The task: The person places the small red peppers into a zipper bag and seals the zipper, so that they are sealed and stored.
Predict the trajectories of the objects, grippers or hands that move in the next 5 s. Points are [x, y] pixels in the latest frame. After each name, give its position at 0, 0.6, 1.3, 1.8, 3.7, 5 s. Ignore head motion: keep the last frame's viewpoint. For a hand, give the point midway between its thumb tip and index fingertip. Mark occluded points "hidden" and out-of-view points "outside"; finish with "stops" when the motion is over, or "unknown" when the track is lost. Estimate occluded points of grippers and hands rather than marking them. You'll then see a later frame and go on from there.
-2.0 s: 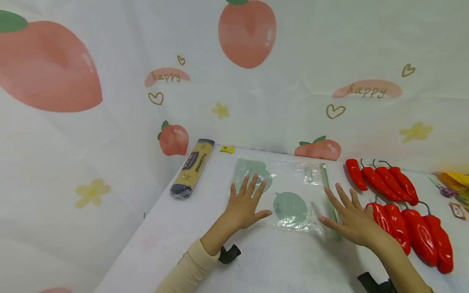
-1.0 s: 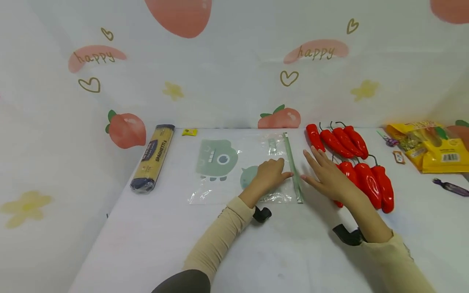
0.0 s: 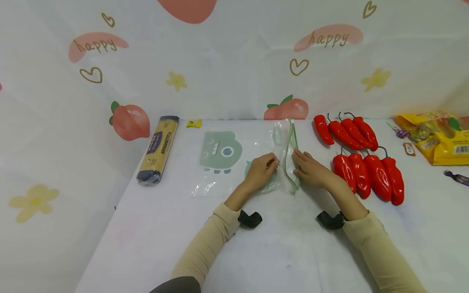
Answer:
small red pepper: [344, 173] [344, 173] [332, 176] hidden [290, 166] [290, 166]
small red pepper: [361, 174] [361, 174] [361, 174] hidden [337, 149] [279, 153]
right hand: [293, 163] [319, 149] [327, 152] unknown

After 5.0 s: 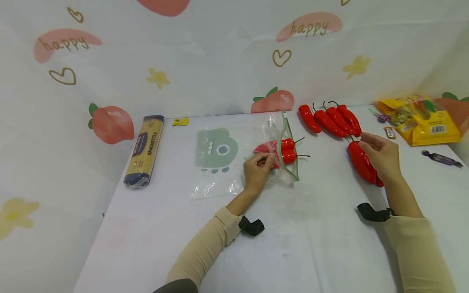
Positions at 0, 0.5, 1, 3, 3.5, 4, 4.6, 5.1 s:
small red pepper: [361, 161] [351, 161] [334, 142] [266, 136] stops
small red pepper: [378, 173] [378, 173] [378, 173] hidden hidden [341, 150] [303, 159] [281, 168]
right hand: [360, 136] [348, 142] [347, 122] unknown

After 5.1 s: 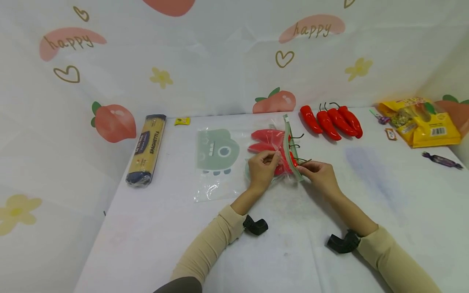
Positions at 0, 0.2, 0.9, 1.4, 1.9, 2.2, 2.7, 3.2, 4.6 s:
small red pepper: [310, 120] [310, 120] [310, 120] [303, 122] [313, 126] [316, 131] [308, 135] [279, 144] [242, 141]
small red pepper: [328, 125] [328, 125] [328, 125] [328, 125] [328, 125] [328, 125] [328, 125] [328, 125] [318, 129]
right hand: [297, 166] [308, 157] [310, 105] [301, 113] [317, 111] [328, 119] [325, 126] [299, 135] [318, 118]

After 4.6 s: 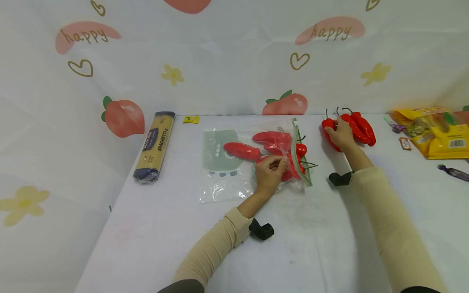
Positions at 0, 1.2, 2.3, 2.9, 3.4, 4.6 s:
small red pepper: [332, 134] [311, 147] [287, 149] stops
small red pepper: [354, 128] [354, 128] [354, 128] [347, 125] [343, 135] [315, 135]
right hand: [330, 122] [332, 135] [343, 117] [346, 117] [338, 123] [334, 124]

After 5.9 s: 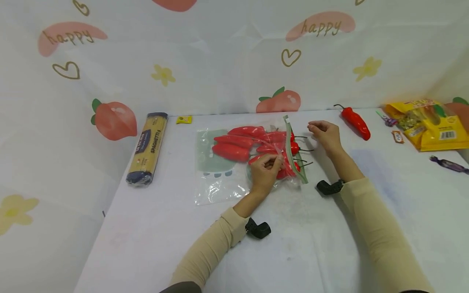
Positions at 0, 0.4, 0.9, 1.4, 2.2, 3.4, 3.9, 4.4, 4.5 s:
clear zipper bag with green dinosaur print: [248, 160] [249, 160] [249, 160] [249, 161] [248, 161] [250, 162] [253, 161] [282, 147] hidden
small red pepper: [272, 161] [272, 161] [272, 161] [272, 161] [272, 161] [272, 161] [236, 170] [274, 185] hidden
small red pepper: [232, 152] [232, 152] [232, 152] [232, 152] [232, 152] [232, 152] [224, 154] [256, 164] hidden
small red pepper: [284, 172] [284, 172] [284, 172] [284, 172] [284, 172] [284, 172] [284, 169] [319, 148] hidden
small red pepper: [237, 141] [237, 141] [237, 141] [237, 141] [237, 141] [237, 141] [233, 145] [259, 193] hidden
small red pepper: [278, 148] [278, 148] [278, 148] [278, 148] [278, 148] [278, 148] [269, 149] [284, 148] hidden
small red pepper: [276, 138] [276, 138] [276, 138] [276, 138] [276, 138] [276, 138] [275, 136] [274, 110] hidden
small red pepper: [356, 123] [356, 123] [350, 119] [352, 114] [308, 152] [274, 157] [272, 153] [299, 138] hidden
left hand: [282, 158] [282, 158] [282, 158] [282, 158] [281, 157] [285, 159] [280, 150] [260, 77] unknown
right hand: [311, 123] [360, 105] [353, 115] [355, 106] [326, 140] [299, 154] [295, 146] [309, 110] unknown

